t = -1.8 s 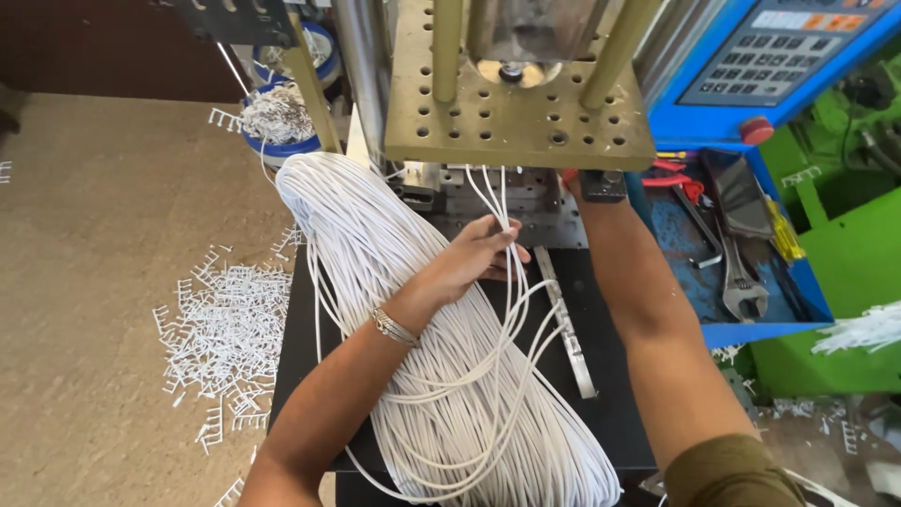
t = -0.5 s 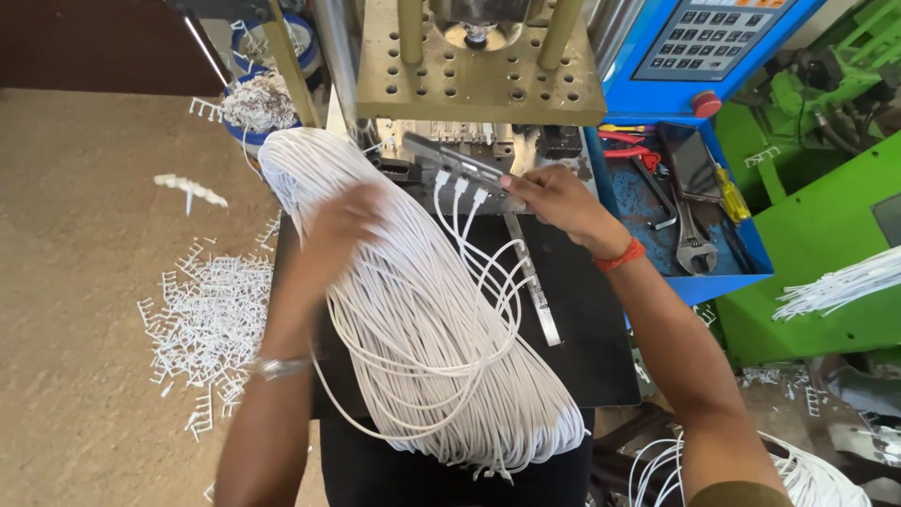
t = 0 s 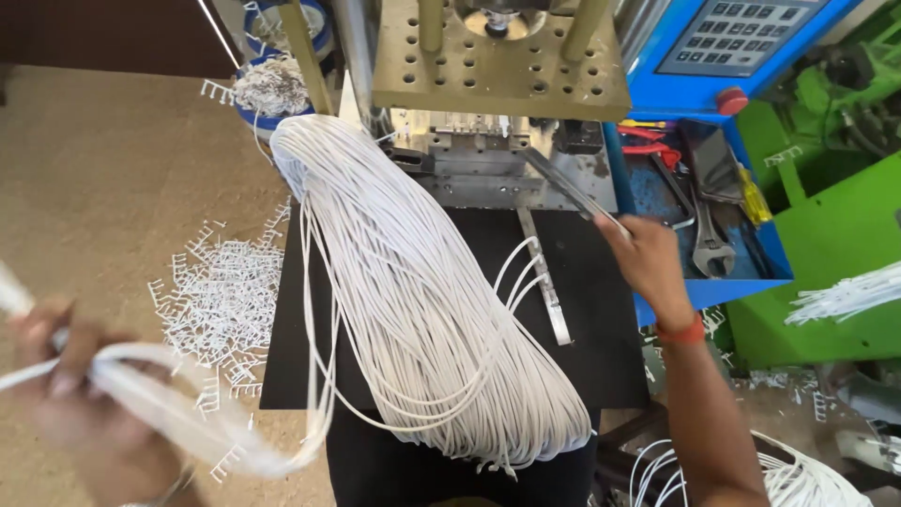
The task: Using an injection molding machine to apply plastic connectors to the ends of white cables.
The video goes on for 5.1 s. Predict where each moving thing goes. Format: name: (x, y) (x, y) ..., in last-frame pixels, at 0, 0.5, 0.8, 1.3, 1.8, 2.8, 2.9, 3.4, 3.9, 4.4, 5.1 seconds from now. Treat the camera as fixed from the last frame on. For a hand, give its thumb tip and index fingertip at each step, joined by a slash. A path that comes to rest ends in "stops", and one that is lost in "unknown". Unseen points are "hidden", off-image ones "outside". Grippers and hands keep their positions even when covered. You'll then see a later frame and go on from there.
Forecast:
metal connector holder bar: (570, 190) (574, 232) stops
metal connector holder bar: (545, 276) (545, 276) (547, 254) (522, 126) hidden hidden hidden hidden hidden hidden hidden
bunch of three white cables: (155, 394) (324, 328) (324, 328) (324, 328) (324, 328) hidden hidden hidden hidden hidden hidden
bunch of three white cables: (511, 282) (511, 282) (499, 292) (472, 264) (506, 207) (491, 218) (494, 219) (488, 233) stops
left hand: (42, 332)/(58, 337) (178, 440)/(173, 442) (452, 308)/(463, 277) (477, 278)/(477, 314) (519, 204)/(512, 239) (461, 131)/(459, 115) (474, 133)/(469, 113) (453, 85)/(455, 74) (461, 90)/(458, 83) (378, 456)/(398, 454) (364, 392)/(365, 383)
right hand: (596, 217)/(619, 242) (560, 292)/(585, 273) (570, 294)/(580, 277) (571, 158)/(586, 154) (525, 91)/(523, 72) (495, 107)/(493, 89) (497, 112)/(497, 94) (560, 308)/(560, 295) (570, 304)/(570, 296) (588, 352)/(573, 324) (592, 383)/(565, 325)

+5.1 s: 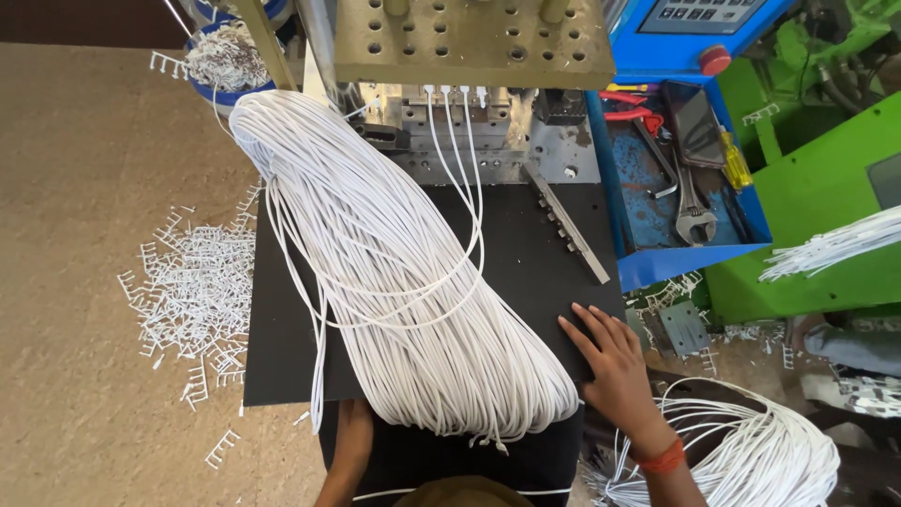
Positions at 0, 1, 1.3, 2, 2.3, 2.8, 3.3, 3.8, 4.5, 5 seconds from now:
metal connector holder bar: (566, 223) (565, 246) (588, 237) (588, 237) (588, 237) (588, 237) (588, 237) (588, 237) (588, 237) (575, 225)
bunch of three white cables: hidden (374, 418) (422, 443) (567, 333) (594, 340) (605, 331) (556, 316) (549, 300) (537, 312) (580, 326)
left hand: (361, 392)/(361, 381) (386, 429)/(380, 428) (399, 412)/(411, 421) (573, 346)/(557, 347) (566, 349)/(549, 348) (568, 196)/(574, 193) (586, 200)/(595, 197) (560, 241)/(583, 251) (545, 158)/(554, 178) (552, 169)/(552, 154)
right hand: (591, 377)/(564, 321) (572, 327)/(578, 305) (476, 484)/(455, 429) (624, 321)/(596, 330) (630, 302)/(600, 296) (624, 297)/(607, 283) (586, 292)/(552, 279) (558, 295)/(538, 309) (537, 318)/(517, 338) (614, 286)/(602, 264)

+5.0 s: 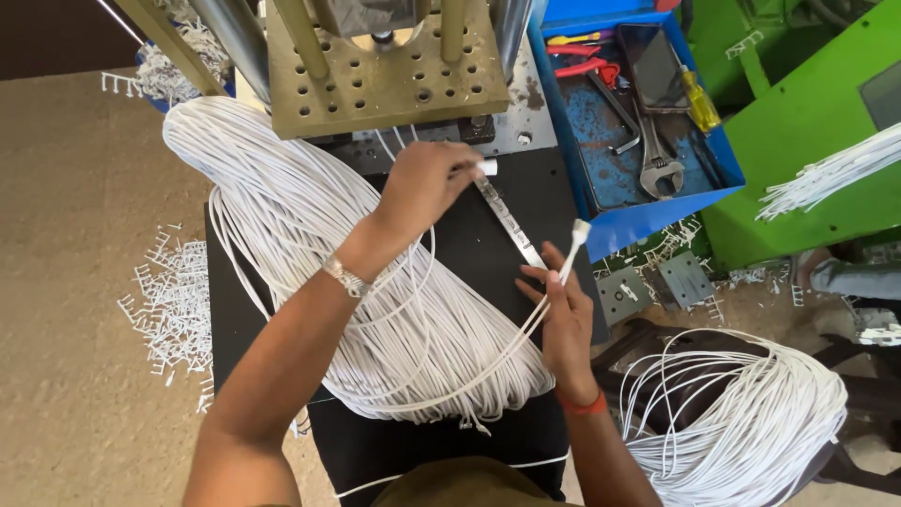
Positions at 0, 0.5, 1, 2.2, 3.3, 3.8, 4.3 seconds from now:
metal connector holder bar: (507, 221) (511, 228) (513, 237) (517, 238) (500, 223) (488, 237) (500, 244)
bunch of three white cables: (422, 261) (422, 261) (422, 261) (422, 261) (422, 261) (430, 216) (413, 219)
bunch of three white cables: (535, 317) (534, 313) (529, 321) (465, 278) (448, 263) stops
left hand: (478, 164)/(479, 146) (489, 191)/(484, 191) (531, 190)/(533, 185) (533, 199)/(543, 187) (472, 188)/(439, 194) (401, 149)/(395, 135) (407, 159)/(417, 158)
right hand: (560, 275)/(550, 252) (552, 275)/(522, 271) (542, 274)/(526, 257) (536, 276)/(510, 274) (523, 275)/(524, 250) (515, 281)/(512, 252) (516, 121)/(509, 115)

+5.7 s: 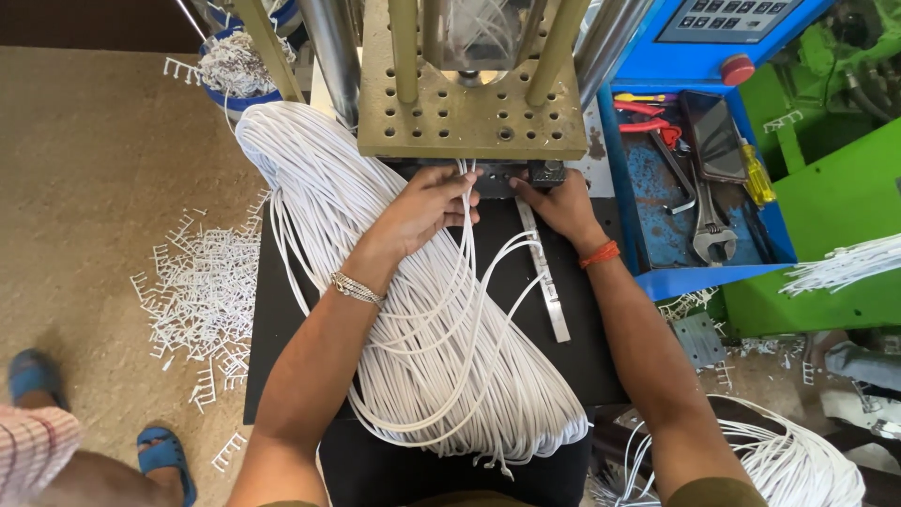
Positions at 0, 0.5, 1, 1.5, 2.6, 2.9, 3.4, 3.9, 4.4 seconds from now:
metal connector holder bar: hidden hidden hidden hidden (481, 167) (431, 185) (573, 227) (571, 235) (574, 236)
bunch of three white cables: hidden hidden hidden hidden (487, 271) (442, 291) outside (364, 356) (413, 354)
bunch of three white cables: (467, 232) (475, 233) (473, 225) (475, 214) hidden hidden hidden hidden hidden
left hand: (469, 177)/(482, 177) (473, 182)/(483, 177) (476, 191)/(479, 180) (479, 187)/(480, 183) (159, 244)/(156, 224) (423, 301)/(442, 289) (65, 493)/(102, 501) (368, 320)/(393, 342) (412, 353)/(426, 395)
right hand: (514, 185)/(525, 181) (521, 180)/(530, 182) (521, 122)/(521, 94) (490, 68)/(494, 40) (517, 192)/(561, 208) (482, 217)/(514, 225) (590, 252)/(610, 268) (584, 267)/(605, 281) (586, 266)/(605, 281)

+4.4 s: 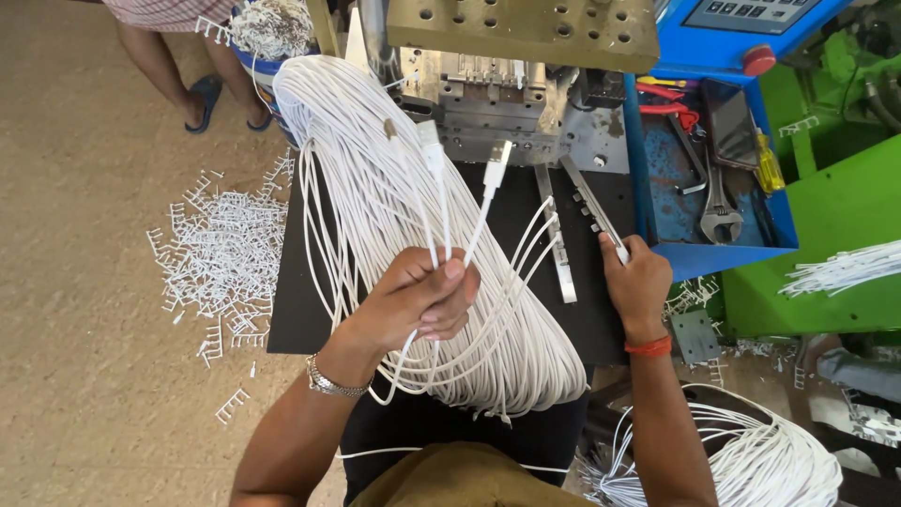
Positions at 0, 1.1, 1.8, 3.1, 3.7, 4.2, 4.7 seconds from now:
metal connector holder bar: (593, 207) (592, 208) (598, 228) (597, 224) (595, 228) (596, 236) (596, 236)
bunch of three white cables: (441, 282) (385, 264) (320, 277) stops
bunch of three white cables: (525, 253) (525, 253) (525, 253) (525, 253) (525, 253) (525, 253) (498, 323)
left hand: (450, 261)/(457, 307) (423, 255)/(450, 245) (388, 175)/(397, 161) (473, 48)/(470, 42) (477, 55)/(478, 49) (353, 116)/(334, 79) (500, 344)/(512, 351)
right hand: (603, 236)/(619, 253) (601, 235)/(617, 247) (591, 277)/(616, 261) (597, 270)/(611, 258) (595, 273)/(610, 260) (562, 289)/(588, 264) (601, 257)/(602, 256)

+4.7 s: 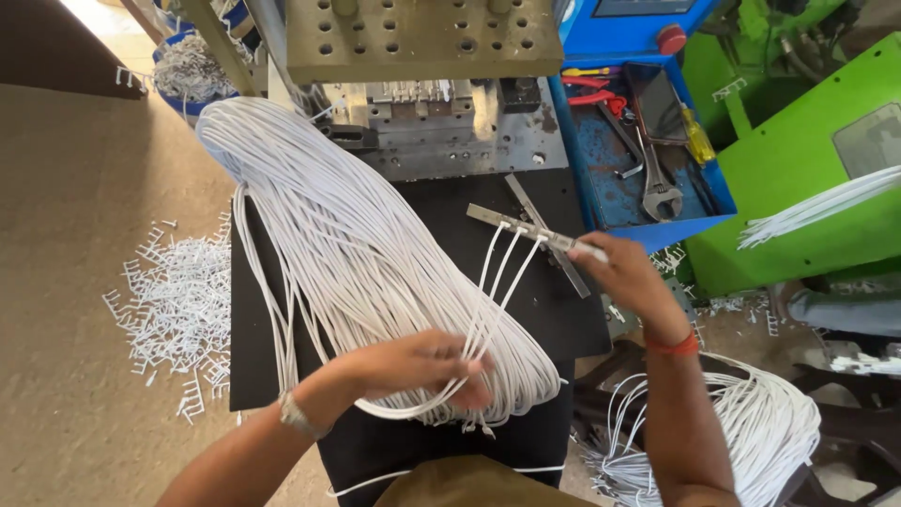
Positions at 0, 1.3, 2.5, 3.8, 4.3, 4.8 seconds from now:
bunch of three white cables: (479, 331) (472, 216) (458, 220) stops
left hand: (476, 355)/(492, 360) (474, 196)/(459, 223) (428, 118)/(424, 93) (368, 430)/(373, 422) (351, 375)/(355, 364) (374, 397)/(374, 399)
right hand: (571, 252)/(572, 251) (492, 82)/(483, 58) (477, 124)/(478, 97) (580, 357)/(548, 319) (575, 350)/(547, 307) (574, 287)/(588, 254)

